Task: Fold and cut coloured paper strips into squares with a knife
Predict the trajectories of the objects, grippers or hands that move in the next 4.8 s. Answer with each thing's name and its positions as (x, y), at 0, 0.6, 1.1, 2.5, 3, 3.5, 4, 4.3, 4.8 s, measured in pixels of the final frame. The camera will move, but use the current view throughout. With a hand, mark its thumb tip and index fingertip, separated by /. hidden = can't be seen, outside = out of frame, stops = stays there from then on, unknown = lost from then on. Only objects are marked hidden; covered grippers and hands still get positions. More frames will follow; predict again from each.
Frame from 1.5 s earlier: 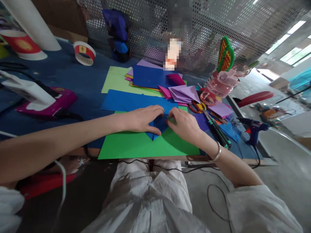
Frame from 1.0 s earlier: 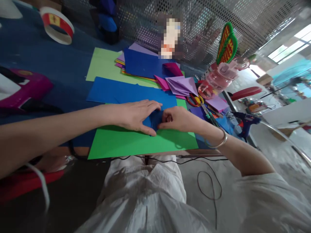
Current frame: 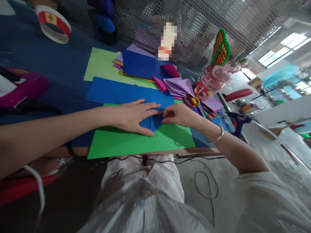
short blue paper strip: (152, 120) (147, 121) (147, 122) (146, 123) (145, 123) (146, 123) (148, 123) (150, 123) (151, 120)
left hand: (154, 137)/(159, 114) (153, 137)/(159, 116) (152, 139)/(162, 115) (150, 142)/(160, 115) stops
right hand: (161, 122)/(163, 121) (156, 129)/(157, 128) (154, 130)/(155, 130) (153, 134)/(157, 132) (151, 135)/(156, 132) (152, 135)/(156, 132) (155, 131)/(160, 127) (159, 126)/(166, 122) (169, 117)/(174, 114)

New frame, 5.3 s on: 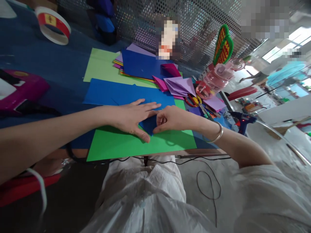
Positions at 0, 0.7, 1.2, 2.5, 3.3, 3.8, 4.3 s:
short blue paper strip: (148, 123) (152, 121) (152, 114) (153, 118) (155, 126) (153, 127) (151, 126)
green and black utility knife: (206, 115) (206, 115) (206, 115) (191, 124) (190, 140) (188, 144) (186, 145)
left hand: (150, 143)/(161, 114) (150, 142)/(161, 112) (156, 122)/(160, 105) (160, 116)/(162, 98) (163, 125)/(159, 122) (161, 128)/(172, 126) (162, 133)/(173, 127)
right hand: (154, 133)/(159, 130) (167, 117)/(170, 115) (154, 123)/(157, 106) (197, 131)/(192, 118) (194, 147)/(185, 134) (195, 149)/(184, 137) (195, 151)/(183, 139)

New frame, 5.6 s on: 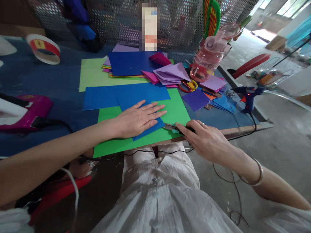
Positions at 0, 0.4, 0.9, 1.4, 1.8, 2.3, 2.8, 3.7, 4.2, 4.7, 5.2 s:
green and black utility knife: (179, 129) (177, 125) (175, 127) (175, 129) (173, 129) (171, 129) (167, 131) (162, 134) (160, 135) (156, 136) (155, 138)
right hand: (190, 134)/(177, 124) (189, 128)/(175, 120) (186, 129)/(173, 122) (187, 132)/(175, 124) (186, 133)/(173, 124) (184, 134)/(171, 125) (182, 134)/(168, 127) (178, 136)/(164, 129) (175, 136)/(161, 129) (174, 138)/(159, 132) (172, 138)/(157, 133)

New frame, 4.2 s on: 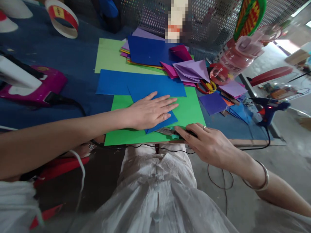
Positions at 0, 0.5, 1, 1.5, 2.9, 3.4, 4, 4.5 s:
short blue paper strip: (152, 109) (152, 109) (152, 108) hidden (155, 108) (157, 106) (155, 103) (157, 103)
green and black utility knife: (175, 133) (171, 133) (170, 135) (167, 137) (213, 106) stops
folded blue paper triangle: hidden hidden hidden hidden (166, 117) (196, 69) stops
right hand: (189, 137)/(175, 127) (187, 138)/(173, 129) (186, 138)/(171, 130) (183, 142)/(170, 133) (176, 111)/(176, 106) (211, 58)/(212, 48) (165, 108)/(165, 96) (175, 112)/(173, 112)

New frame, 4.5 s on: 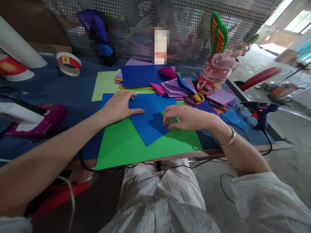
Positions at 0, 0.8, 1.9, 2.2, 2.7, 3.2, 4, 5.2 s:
short blue paper strip: (149, 120) (145, 122) (157, 126) (153, 126) (154, 122) (150, 119) (152, 117) (154, 118)
left hand: (145, 112)/(138, 98) (144, 112)/(137, 99) (152, 143)/(164, 141) (154, 146)/(156, 148) (151, 128)/(151, 125) (151, 142)/(168, 132) (149, 140)/(171, 130) (152, 141)/(172, 131)
right hand: (166, 127)/(164, 127) (158, 140)/(146, 125) (177, 144)/(168, 139) (176, 145)/(171, 142) (169, 127)/(173, 131) (172, 128)/(172, 121) (178, 134)/(182, 116) (180, 135)/(185, 139)

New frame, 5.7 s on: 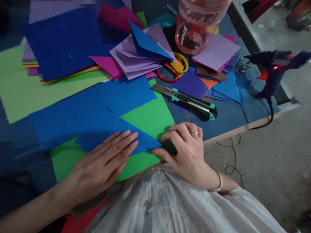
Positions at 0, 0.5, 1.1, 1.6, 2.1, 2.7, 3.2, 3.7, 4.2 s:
short blue paper strip: (114, 129) (114, 128) (113, 128) (111, 133) (109, 135) (112, 138) (112, 139) (108, 142) (111, 138)
left hand: (123, 158)/(141, 144) (124, 158)/(141, 144) (126, 158)/(141, 143) (129, 160)/(141, 145) (140, 183)/(138, 147) (145, 196)/(133, 164) (125, 193)/(118, 174) (144, 192)/(137, 169) (139, 196)/(128, 171)
right hand: (152, 149)/(163, 141) (156, 140)/(164, 144) (160, 138)/(166, 140) (172, 150)/(154, 142) (154, 162)/(138, 154) (157, 160)/(139, 156) (157, 161)/(136, 158) (153, 165)/(134, 159) (133, 169)/(130, 160)

